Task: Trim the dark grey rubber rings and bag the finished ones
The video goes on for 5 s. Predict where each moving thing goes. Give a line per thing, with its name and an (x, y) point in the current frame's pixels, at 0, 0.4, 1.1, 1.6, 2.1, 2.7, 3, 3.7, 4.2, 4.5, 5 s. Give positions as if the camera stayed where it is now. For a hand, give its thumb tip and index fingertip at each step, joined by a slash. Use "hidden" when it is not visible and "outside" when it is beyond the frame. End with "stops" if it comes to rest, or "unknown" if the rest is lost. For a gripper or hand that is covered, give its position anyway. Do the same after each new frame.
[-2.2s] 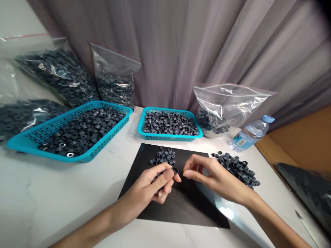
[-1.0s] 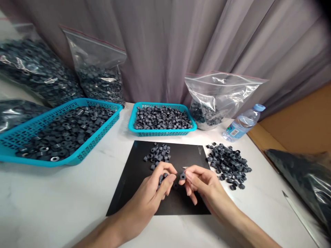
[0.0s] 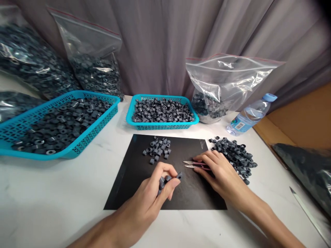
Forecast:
pink-handled thread snips: (200, 165) (201, 167) (196, 180) (197, 179) (196, 181) (200, 180) (198, 179) (191, 184) (196, 179) (195, 182) (195, 183)
handful of dark grey rubber rings: (164, 182) (164, 182) (164, 186) (163, 186) (163, 185) (164, 183) (163, 183) (164, 186) (163, 188) stops
dark grey rubber ring: (179, 176) (179, 176) (180, 182) (181, 181) (182, 182) (182, 182) (181, 178) (181, 179) (178, 177) (180, 180) (181, 182)
left hand: (177, 177)/(176, 183) (177, 177)/(175, 182) (177, 182)/(176, 188) (177, 182)/(176, 188) (175, 181)/(176, 186) (176, 181)/(178, 185) (176, 179)/(176, 184) (177, 179)/(182, 177) (176, 175)/(180, 178) (179, 178)/(183, 182) (177, 182)/(182, 185)
right hand: (196, 169)/(193, 162) (207, 166)/(200, 169) (195, 188)/(190, 165) (196, 186)/(191, 167) (195, 188)/(190, 170) (196, 187)/(188, 174) (195, 184)/(184, 174) (192, 188)/(179, 179) (198, 185)/(188, 168) (198, 188)/(189, 168) (198, 189)/(192, 170)

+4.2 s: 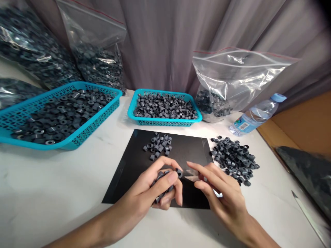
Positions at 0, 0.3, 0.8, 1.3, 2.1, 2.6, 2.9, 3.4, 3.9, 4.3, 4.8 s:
dark grey rubber ring: (179, 174) (181, 177) (182, 179) (182, 181) (184, 183) (183, 181) (183, 182) (184, 183) (183, 183) (183, 181) (184, 184)
left hand: (177, 172)/(181, 175) (180, 175)/(184, 180) (178, 179)/(183, 182) (177, 178)/(181, 183) (179, 180)/(183, 187) (178, 178)/(181, 184) (180, 178)/(182, 186) (180, 180)/(182, 187) (179, 178)/(182, 186) (181, 177)/(181, 185) (180, 178)/(180, 190)
right hand: (199, 183)/(189, 165) (198, 186)/(190, 165) (198, 187)/(194, 167) (197, 187)/(193, 167) (199, 185)/(195, 170) (198, 186)/(195, 166) (199, 186)/(195, 167) (197, 184)/(193, 171) (200, 186)/(196, 170) stops

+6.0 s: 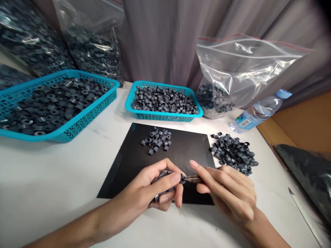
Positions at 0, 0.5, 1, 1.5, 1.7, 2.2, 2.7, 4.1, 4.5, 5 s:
pink-handled thread snips: (198, 179) (198, 182) (198, 182) (206, 175) (207, 174) (205, 198) (237, 151) (198, 173) (201, 164) (198, 153)
handful of dark grey rubber rings: (163, 185) (163, 186) (164, 185) (164, 185) (164, 185) (164, 185) (150, 169) (166, 188) (166, 188) (163, 185)
dark grey rubber ring: hidden hidden hidden hidden hidden hidden (174, 173) (184, 176) (179, 174) (175, 170)
left hand: (180, 172)/(181, 186) (180, 175)/(180, 189) (182, 174)/(180, 189) (182, 174)/(181, 189) (181, 173)/(182, 186) (182, 171)/(188, 182) (166, 150)/(164, 163) (178, 166)/(179, 185) (179, 167)/(183, 185) (176, 165)/(181, 184)
right hand: (199, 182)/(196, 164) (197, 183)/(194, 166) (197, 183)/(193, 166) (206, 179)/(202, 161) (206, 179)/(200, 158) (199, 185)/(187, 179) (232, 150)/(232, 151) (185, 172)/(182, 177) (190, 163)/(186, 159) (199, 157)/(196, 148)

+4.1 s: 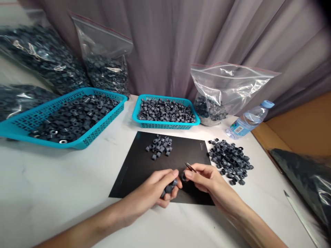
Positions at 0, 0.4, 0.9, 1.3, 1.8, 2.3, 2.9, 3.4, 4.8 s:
pink-handled thread snips: (194, 171) (198, 165) (196, 157) (197, 159) stops
handful of dark grey rubber rings: (169, 187) (169, 186) (166, 183) (165, 182) (161, 179) (146, 157) hidden hidden (152, 170)
dark grey rubber ring: (184, 176) (180, 174) (176, 170) (176, 172) hidden hidden hidden hidden hidden
dark grey rubber ring: hidden hidden hidden hidden hidden (167, 150) (168, 154) hidden (171, 160)
left hand: (179, 167)/(180, 184) (179, 168)/(183, 184) (177, 166)/(182, 182) (177, 165)/(180, 183) (172, 162)/(169, 182) (155, 142)/(155, 154) (162, 154)/(163, 167) (167, 159)/(165, 172) (164, 154)/(168, 169)
right hand: (185, 172)/(183, 178) (189, 165)/(186, 163) (198, 160)/(195, 152) (197, 161)/(197, 154) (175, 169)/(174, 175) (169, 153)/(167, 149) (173, 155)/(171, 156) (172, 163)/(169, 164) (179, 162)/(172, 161)

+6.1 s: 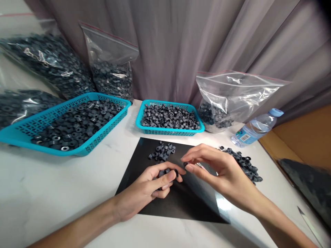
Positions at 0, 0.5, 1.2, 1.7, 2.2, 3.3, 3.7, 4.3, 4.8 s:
handful of dark grey rubber rings: (163, 177) (162, 181) (160, 180) (136, 150) (158, 118) (236, 81) (234, 80) hidden hidden
dark grey rubber ring: (185, 164) (179, 168) (175, 170) hidden hidden hidden hidden hidden hidden
left hand: (177, 171)/(185, 174) (174, 166)/(181, 170) (175, 167)/(182, 171) (148, 135)/(143, 145) (177, 114)/(166, 123) (235, 85)/(237, 87) (234, 82)/(235, 88) (229, 79)/(232, 86) (250, 84)/(231, 78)
right hand: (189, 167)/(183, 163) (186, 170)/(177, 167) (184, 166)/(175, 157) (175, 153)/(170, 146) (172, 154)/(169, 152) (174, 155)/(170, 149) (174, 155)/(170, 152) (176, 156)/(170, 152) (177, 151)/(174, 151)

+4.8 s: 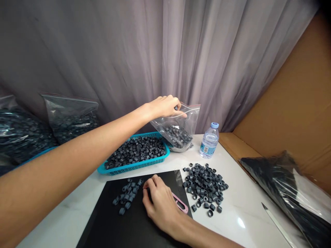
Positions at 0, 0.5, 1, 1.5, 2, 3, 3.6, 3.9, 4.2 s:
left hand: (186, 118)/(176, 114) (188, 117)/(174, 117) (151, 179)/(153, 167) (137, 217)/(141, 212) (132, 211)/(136, 208) (131, 206)/(131, 194) (133, 206)/(136, 191) (135, 207)/(138, 193) (134, 206)/(139, 195)
right hand: (147, 191)/(144, 192) (145, 193)/(143, 194) (145, 186)/(144, 191) (138, 203)/(141, 221) (139, 205)/(140, 212) (147, 200)/(139, 198) (145, 205)/(141, 202) (144, 207)/(138, 202) (143, 208)/(138, 201)

